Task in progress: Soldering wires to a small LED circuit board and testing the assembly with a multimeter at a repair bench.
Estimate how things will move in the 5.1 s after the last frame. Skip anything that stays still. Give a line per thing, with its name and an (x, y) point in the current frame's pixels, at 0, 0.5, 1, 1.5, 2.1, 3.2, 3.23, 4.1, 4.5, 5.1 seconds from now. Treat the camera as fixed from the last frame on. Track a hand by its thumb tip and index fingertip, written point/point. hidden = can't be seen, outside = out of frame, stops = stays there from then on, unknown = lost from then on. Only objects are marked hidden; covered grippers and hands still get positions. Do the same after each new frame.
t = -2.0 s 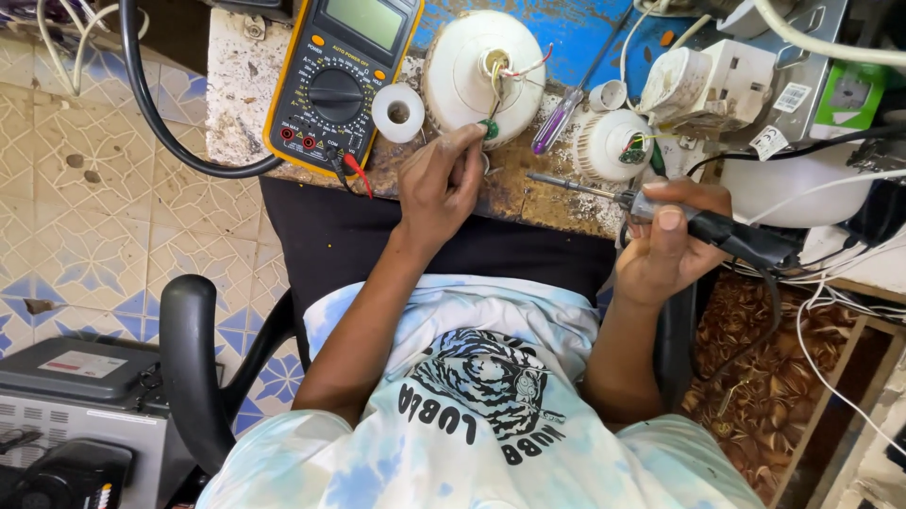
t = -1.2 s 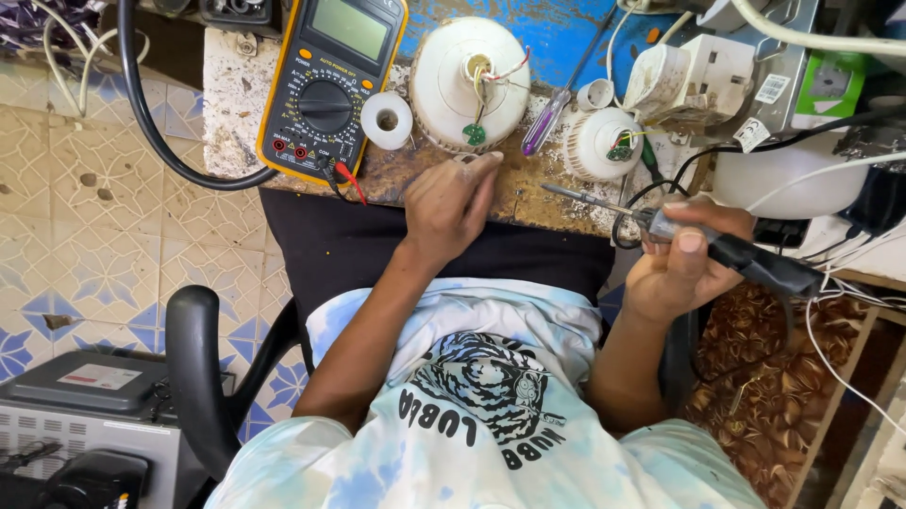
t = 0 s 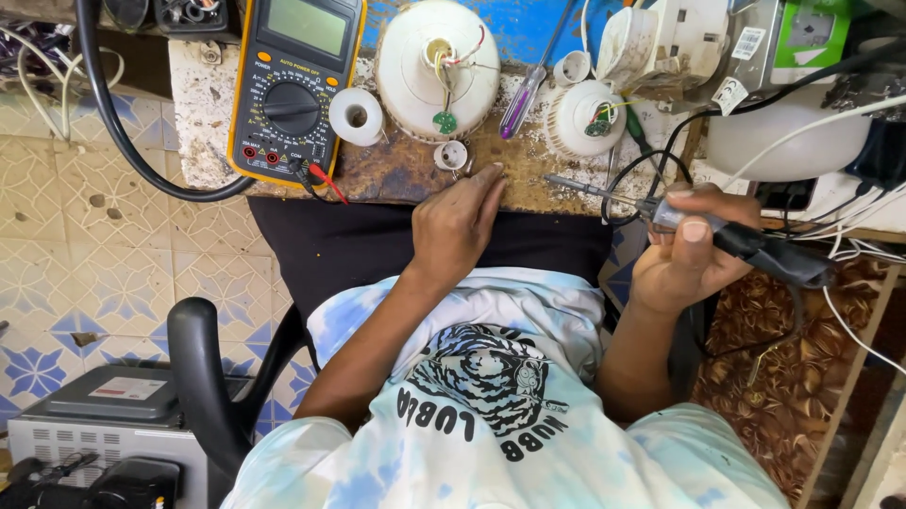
soldering iron with black and grey handle: (688, 222) (677, 222) (648, 213) (632, 196) (648, 204) (548, 211) (548, 208) (546, 184) (539, 189) (521, 193)
tiny LED chip component: hidden hidden hidden hidden hidden (490, 232) (491, 231) (486, 209) (479, 213) hidden
left hand: (503, 185)/(496, 168) (499, 187)/(499, 176) (439, 135)/(430, 125) (440, 131)/(433, 116) (443, 145)/(445, 140) (476, 237)/(482, 225) (476, 237)/(482, 223) (471, 213)/(479, 200) (468, 214)/(476, 203) (439, 199)/(440, 198)
right hand: (696, 224)/(683, 208) (689, 223)/(678, 207) (657, 215)/(645, 200) (644, 198)/(643, 187) (669, 221)/(661, 195) (499, 241)/(533, 226) (499, 238)/(535, 223) (500, 219)/(552, 203) (490, 221)/(540, 202) (487, 231)/(512, 209)

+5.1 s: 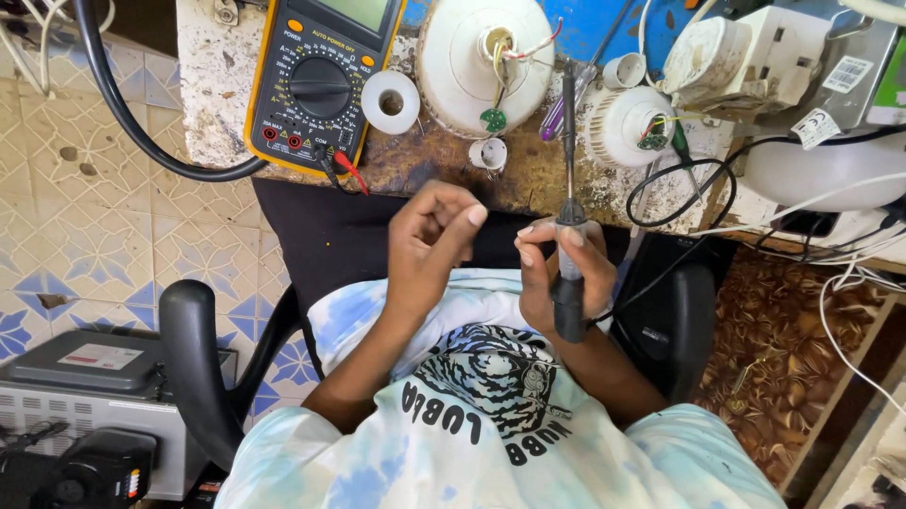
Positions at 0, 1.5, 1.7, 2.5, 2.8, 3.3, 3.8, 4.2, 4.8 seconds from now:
orange and black multimeter: (324, 73) (324, 73) (324, 73) (324, 73) (324, 73) (324, 73) (324, 73) (344, 66) (347, 50)
red test probe with lead: (351, 171) (351, 171) (359, 188) (388, 221) (404, 253) (572, 397) (557, 397) (427, 333) (366, 274)
left hand: (480, 209)/(479, 207) (393, 205)/(363, 218) (394, 210)/(357, 199) (426, 231)/(431, 265) (405, 226)/(425, 267) (374, 215)/(400, 252) (339, 216)/(344, 250) (332, 102)/(318, 86) (312, 91)/(317, 84)

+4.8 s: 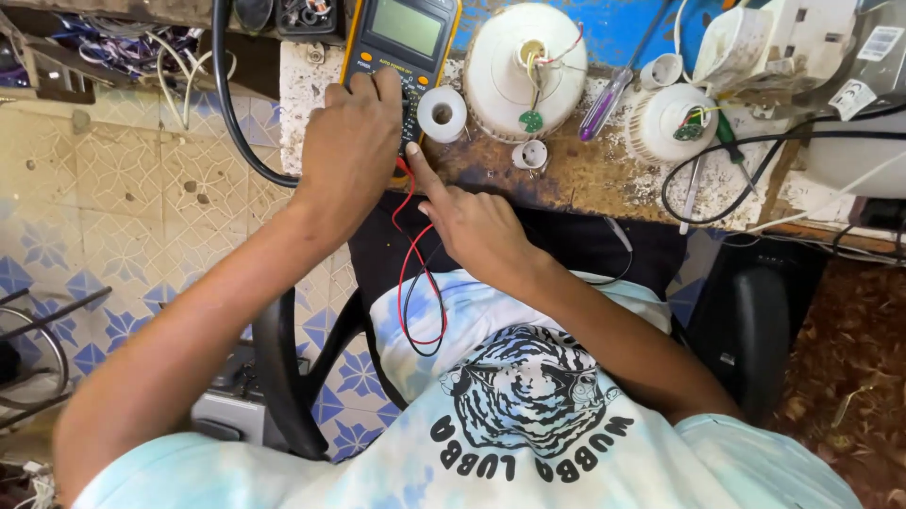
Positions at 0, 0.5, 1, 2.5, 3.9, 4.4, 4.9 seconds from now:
orange and black multimeter: (395, 73) (391, 70) (393, 66) (382, 102) stops
red test probe with lead: (411, 276) (411, 276) (411, 276) (452, 378) (506, 406) (443, 307) (365, 249)
grey test probe with black lead: (619, 233) (619, 233) (619, 233) (619, 233) (587, 268) (707, 263) (645, 269)
left hand: (367, 110)/(371, 103) (379, 109)/(367, 107) (382, 91)/(367, 111) (555, 361)/(584, 319) (529, 372)/(578, 334) (464, 256)/(478, 241) (379, 218)/(376, 183)
right hand: (423, 206)/(414, 149) (425, 208)/(415, 152) (426, 208)/(413, 154) (479, 408)/(477, 370) (615, 293)/(584, 264) (711, 351)/(719, 315) unknown

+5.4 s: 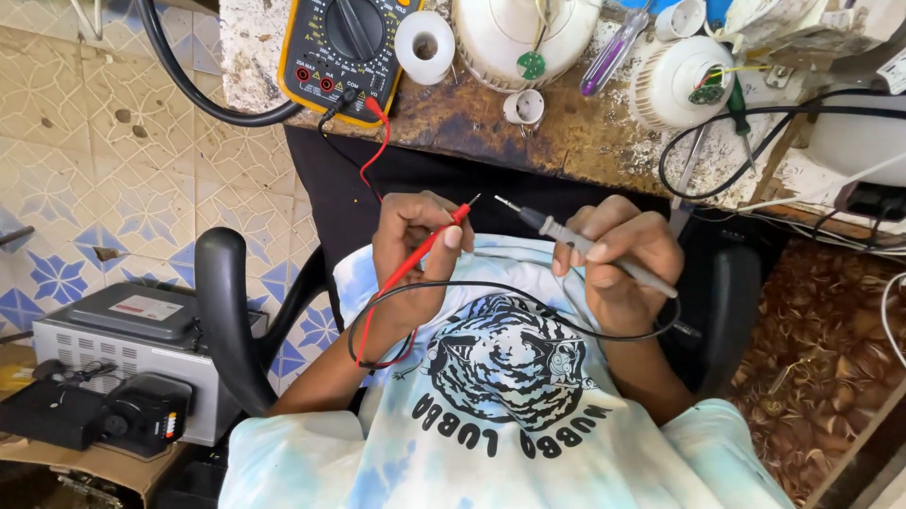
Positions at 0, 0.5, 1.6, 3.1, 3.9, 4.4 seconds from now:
red test probe with lead: (429, 245) (436, 243) (444, 169) (441, 170) (436, 165) (442, 104)
grey test probe with black lead: (590, 249) (560, 257) (549, 193) (541, 195) stops
left hand: (455, 226)/(446, 217) (460, 230)/(454, 221) (466, 157)/(457, 154) (460, 153)/(456, 151) (452, 153)/(452, 148) (456, 108)/(466, 100)
right hand: (600, 281)/(598, 253) (556, 263)/(550, 264) (510, 168)/(512, 157) (500, 161)/(505, 160) stops

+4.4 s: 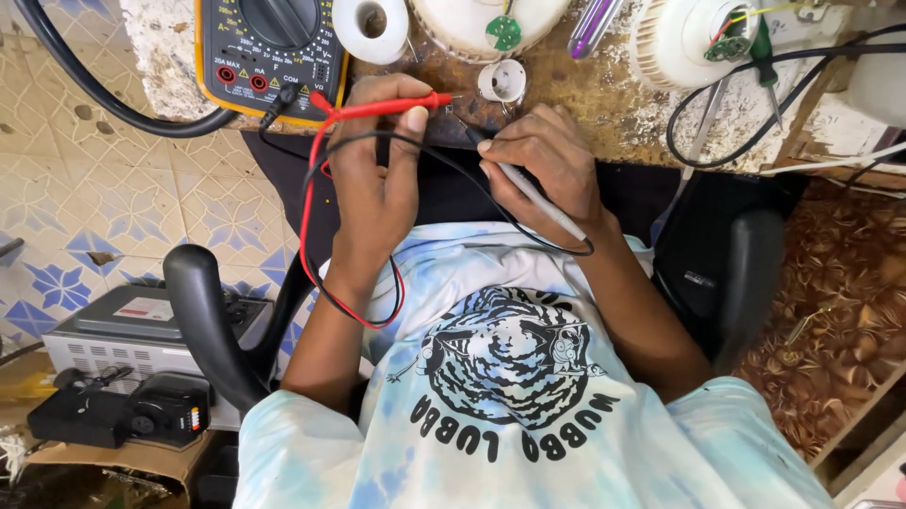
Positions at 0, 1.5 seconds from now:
red test probe with lead: (396, 105) (396, 78)
left hand: (413, 110)/(427, 95) (408, 91)/(429, 107)

